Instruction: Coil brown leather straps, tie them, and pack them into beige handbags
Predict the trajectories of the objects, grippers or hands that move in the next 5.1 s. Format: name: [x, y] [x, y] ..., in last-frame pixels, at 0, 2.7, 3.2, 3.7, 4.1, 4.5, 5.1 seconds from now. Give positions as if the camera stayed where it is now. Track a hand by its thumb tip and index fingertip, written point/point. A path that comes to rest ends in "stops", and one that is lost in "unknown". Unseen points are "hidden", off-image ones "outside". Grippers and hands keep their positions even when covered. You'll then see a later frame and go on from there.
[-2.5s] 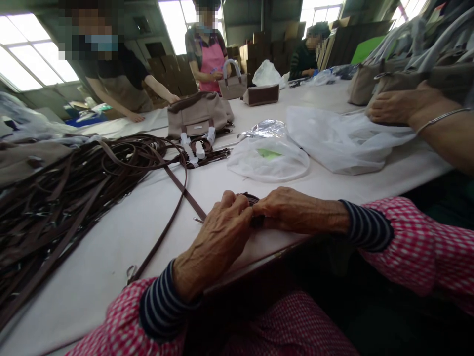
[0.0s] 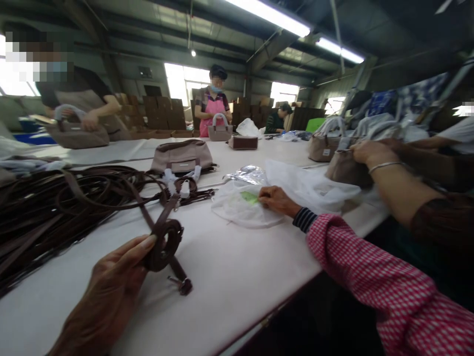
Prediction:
coiled brown leather strap: [164, 245] [161, 249] [165, 250] [149, 246] [144, 242] [157, 250] [118, 324]
white tie strip: hidden hidden hidden hidden [223, 216] [208, 263] outside
bunch of white tie strips: hidden hidden hidden [256, 179] [217, 240] stops
left hand: [159, 240]/[159, 244] [151, 262]/[150, 246] [156, 258]/[156, 245] [148, 235]/[152, 237] [142, 233]/[149, 232] [145, 244]/[159, 240] [110, 328]/[120, 336]
right hand: [260, 201]/[259, 202] [302, 175]/[306, 171] unknown

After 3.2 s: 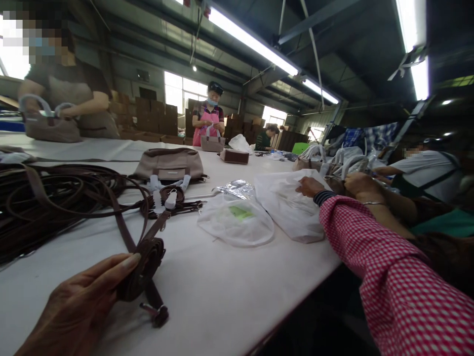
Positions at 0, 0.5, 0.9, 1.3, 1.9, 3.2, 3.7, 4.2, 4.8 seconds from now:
coiled brown leather strap: [144, 269] [128, 263] [121, 258] [138, 269] outside outside outside outside outside
white tie strip: hidden hidden [213, 232] [196, 286] outside outside outside outside outside
bunch of white tie strips: hidden [250, 197] [204, 260] stops
left hand: [132, 278]/[134, 262] [129, 250]/[132, 252] [123, 247]/[128, 246] [125, 262]/[141, 257] outside outside outside outside outside

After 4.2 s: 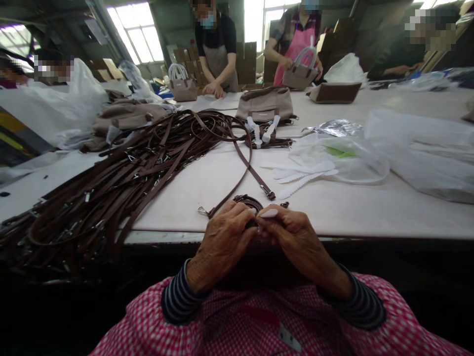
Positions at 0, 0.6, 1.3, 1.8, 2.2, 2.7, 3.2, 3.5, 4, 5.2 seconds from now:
coiled brown leather strap: [248, 209] [248, 215] [246, 214] [245, 217] [245, 216] [245, 217] [245, 216] [243, 218] [245, 219] [241, 213]
white tie strip: [267, 215] [254, 203] [246, 206] [243, 204] [241, 205] [244, 204] [244, 207] [245, 206] [248, 208] [249, 205]
left hand: [257, 227]/[260, 226] [249, 213]/[249, 200] [241, 195]/[240, 203] [242, 196]/[241, 204] [243, 193]/[243, 205] [249, 202]/[244, 203] [248, 200]/[244, 207] [248, 198]/[243, 207] [242, 194]/[242, 204] [243, 221]/[245, 202]
right hand: [260, 215]/[259, 230] [256, 203]/[260, 209] [251, 207]/[259, 216] [248, 205]/[256, 215] [243, 204]/[255, 215] [241, 206]/[255, 215] [244, 202]/[247, 199] [246, 204]/[246, 203] [249, 205]/[249, 210] [247, 203]/[254, 214]

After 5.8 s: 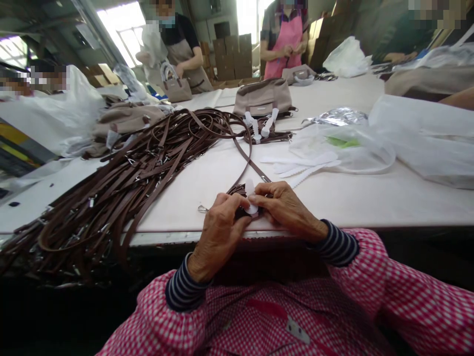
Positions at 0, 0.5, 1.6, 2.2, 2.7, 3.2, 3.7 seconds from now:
left hand: [247, 216]/[251, 209] [247, 216]/[247, 205] [249, 213]/[253, 204] [251, 215]/[255, 210] [250, 206]/[255, 214] [252, 212]/[258, 219] [255, 221]/[261, 211]
right hand: [250, 199]/[257, 208] [252, 195]/[259, 205] [251, 195]/[254, 204] [250, 192]/[254, 204] [248, 196]/[251, 201] [247, 197]/[258, 205] [257, 197]/[253, 187]

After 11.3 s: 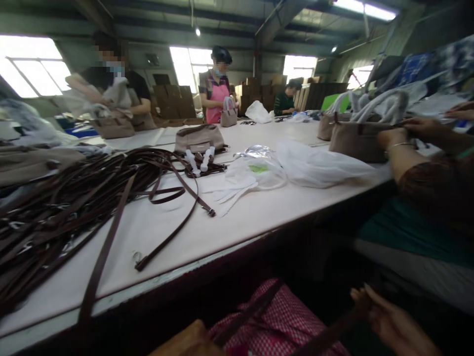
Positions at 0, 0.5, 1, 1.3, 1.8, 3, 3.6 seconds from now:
brown leather strap with clasps: [326, 334] outside [255, 290] [247, 284] [232, 300] [255, 317] [213, 268]

